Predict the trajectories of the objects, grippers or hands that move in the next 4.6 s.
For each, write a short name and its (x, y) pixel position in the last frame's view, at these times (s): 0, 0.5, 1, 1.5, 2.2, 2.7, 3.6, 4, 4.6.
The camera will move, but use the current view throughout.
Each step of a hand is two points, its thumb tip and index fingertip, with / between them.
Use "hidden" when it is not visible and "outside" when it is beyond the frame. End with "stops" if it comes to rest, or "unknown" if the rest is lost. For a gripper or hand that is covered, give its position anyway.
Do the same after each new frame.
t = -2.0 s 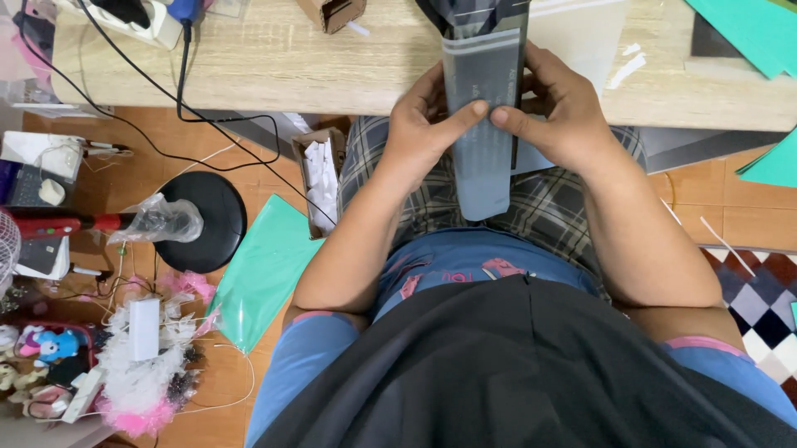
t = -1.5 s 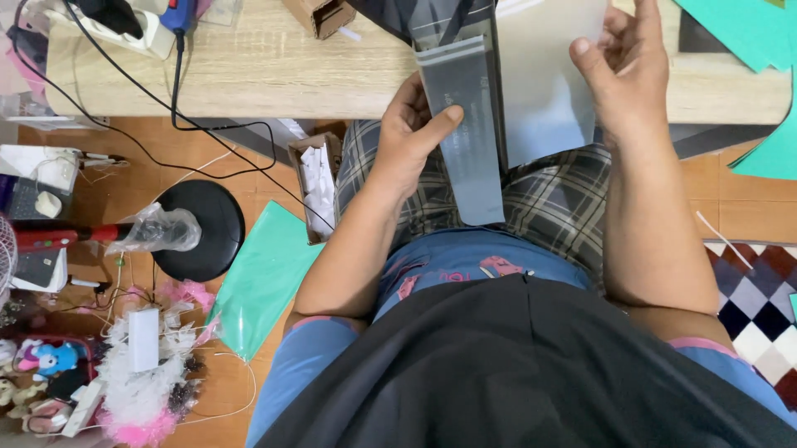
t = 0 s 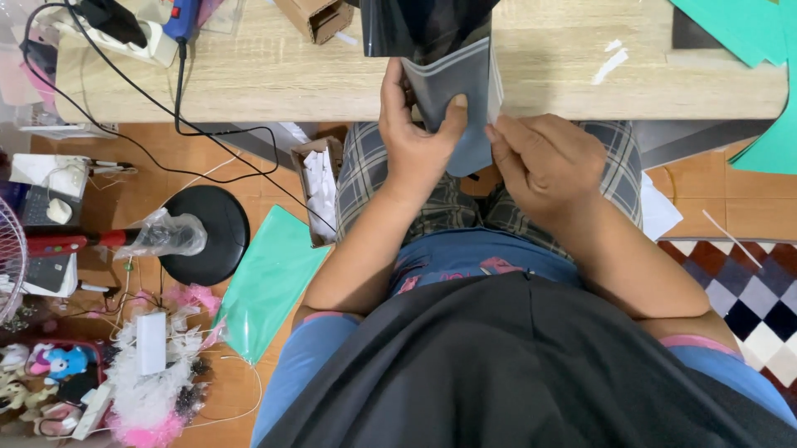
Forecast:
black bouquet holder with frosted blue-grey wrapping: (451, 77) (452, 81) (461, 81) (443, 73) (425, 80) (430, 76) (438, 79) (474, 99) (478, 98)
left hand: (459, 101)/(399, 56) (471, 109)/(411, 63) (469, 115)/(462, 97) (445, 106)/(408, 109) (405, 97)/(381, 57) (411, 95)/(394, 59) (427, 93)/(414, 57) (462, 120)/(459, 78) (479, 115)/(458, 66)
right hand: (494, 130)/(496, 123) (482, 126)/(482, 115) (474, 127)/(468, 117) (471, 130)/(470, 108) (556, 80)/(583, 57) (568, 69)/(592, 26) (520, 205)/(490, 152) (653, 121)/(578, 23) (516, 192)/(528, 47)

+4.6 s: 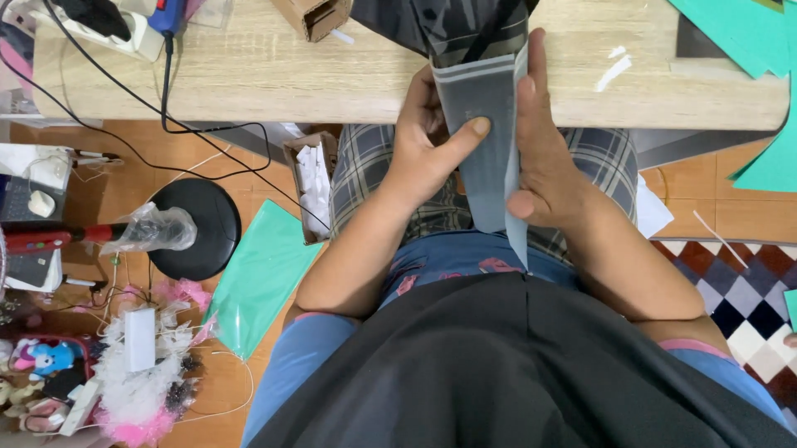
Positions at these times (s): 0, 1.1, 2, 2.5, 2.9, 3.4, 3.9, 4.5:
black bouquet holder with frosted blue-grey wrapping: (481, 106) (483, 99) (491, 92) (500, 86) (468, 103) (475, 95) (464, 79) (468, 72)
left hand: (481, 123)/(460, 70) (452, 135)/(438, 69) (507, 138)/(444, 63) (499, 136)/(444, 65) (496, 121)/(451, 72) (503, 113)/(443, 47) (495, 97)/(414, 32) (506, 90)/(438, 17)
right hand: (519, 207)/(536, 56) (457, 223)/(515, 82) (457, 148)/(541, 73) (502, 136)/(559, 58) (522, 119)/(515, 87) (526, 117)/(528, 107) (496, 129)/(520, 86) (492, 134)/(513, 95)

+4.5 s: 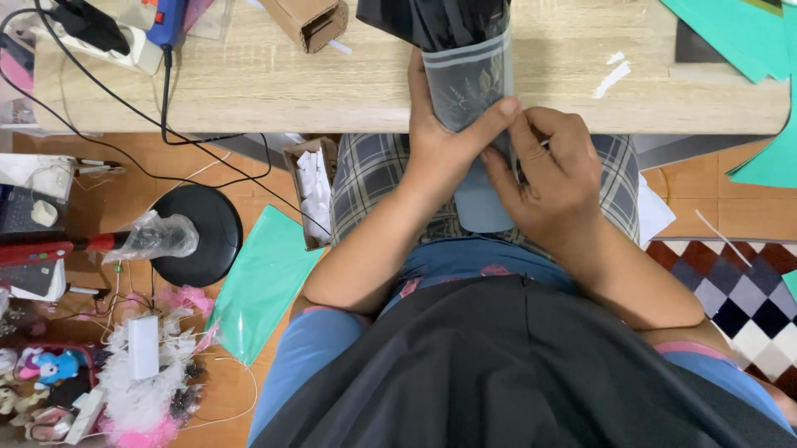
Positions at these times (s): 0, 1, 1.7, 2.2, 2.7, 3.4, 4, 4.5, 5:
black bouquet holder with frosted blue-grey wrapping: (467, 85) outside outside outside outside outside outside outside outside
left hand: (506, 103)/(437, 30) outside outside outside outside outside outside outside outside
right hand: (492, 146)/(512, 108) outside unknown

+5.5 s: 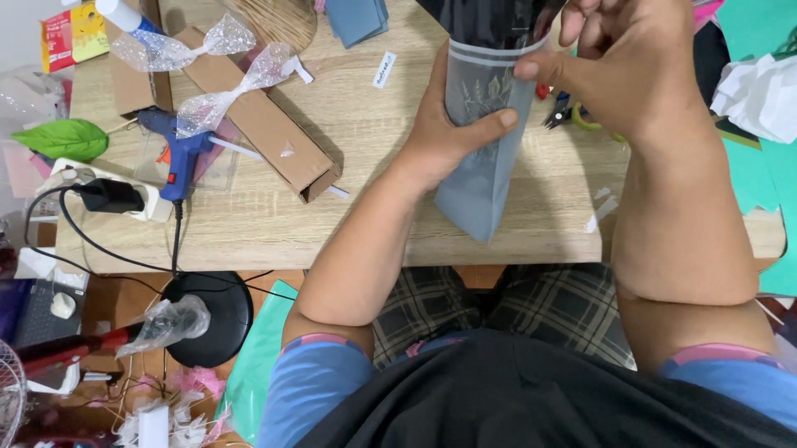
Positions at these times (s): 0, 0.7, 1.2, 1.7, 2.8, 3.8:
black bouquet holder with frosted blue-grey wrapping: (486, 97) (482, 96) (468, 85) (488, 66) (435, 49) (442, 48)
left hand: (510, 111)/(473, 31) (497, 105)/(476, 45) (494, 92)/(454, 29) (512, 110)/(455, 16) (428, 52)/(396, 6) (468, 73)/(432, 17)
right hand: (515, 61)/(570, 31) (498, 50)/(574, 38) (491, 67)/outside (514, 15)/outside (469, 78)/outside (462, 85)/(513, 8)

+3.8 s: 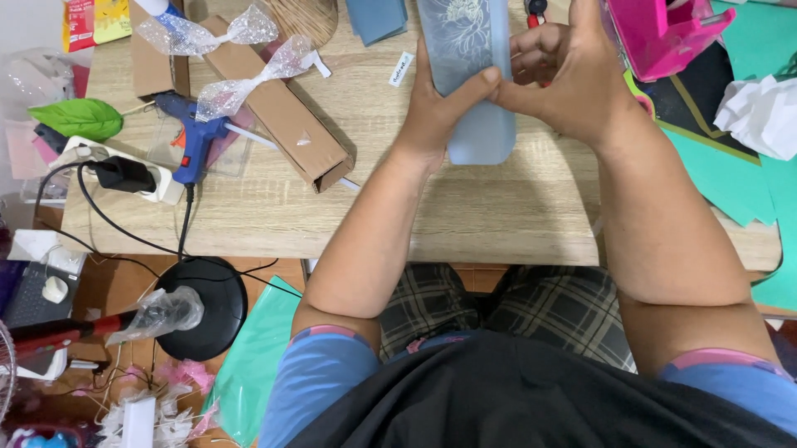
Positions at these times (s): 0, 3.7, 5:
black bouquet holder with frosted blue-grey wrapping: (468, 47) (468, 65) (488, 55)
left hand: (493, 72)/(459, 18) (489, 85)/(458, 24) (511, 81)/(457, 13)
right hand: (485, 84)/(541, 13) (692, 41)/(680, 40) (540, 82)/(542, 32)

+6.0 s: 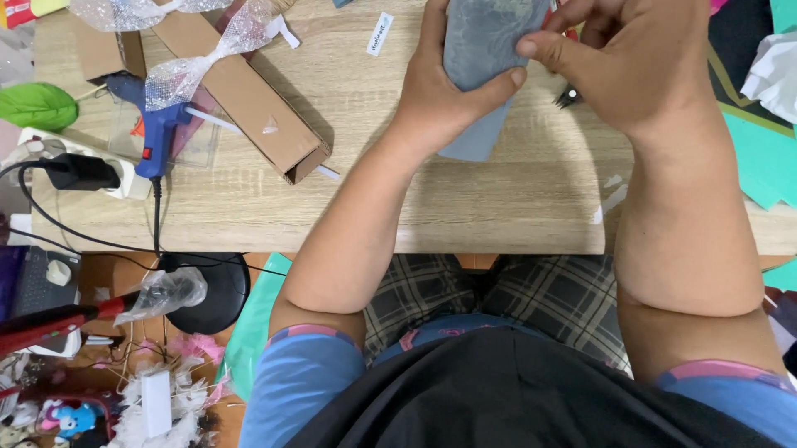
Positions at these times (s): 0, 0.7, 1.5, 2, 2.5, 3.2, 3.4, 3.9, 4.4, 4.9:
black bouquet holder with frosted blue-grey wrapping: (486, 47) (471, 30) (472, 9) (480, 13) outside outside outside (555, 29) (556, 59) (558, 89)
left hand: (519, 71)/(480, 1) (487, 54)/outside (489, 57)/outside (489, 50)/outside (508, 72)/outside (503, 64)/outside (500, 61)/outside (465, 77)/outside (464, 72)/outside (486, 62)/outside
right hand: (521, 39)/(553, 36) outside/(762, 289) (607, 0)/(603, 20) (500, 56)/outside (498, 69)/outside (498, 63)/outside (494, 60)/(521, 23) (486, 50)/(529, 41) (493, 44)/outside (528, 46)/outside

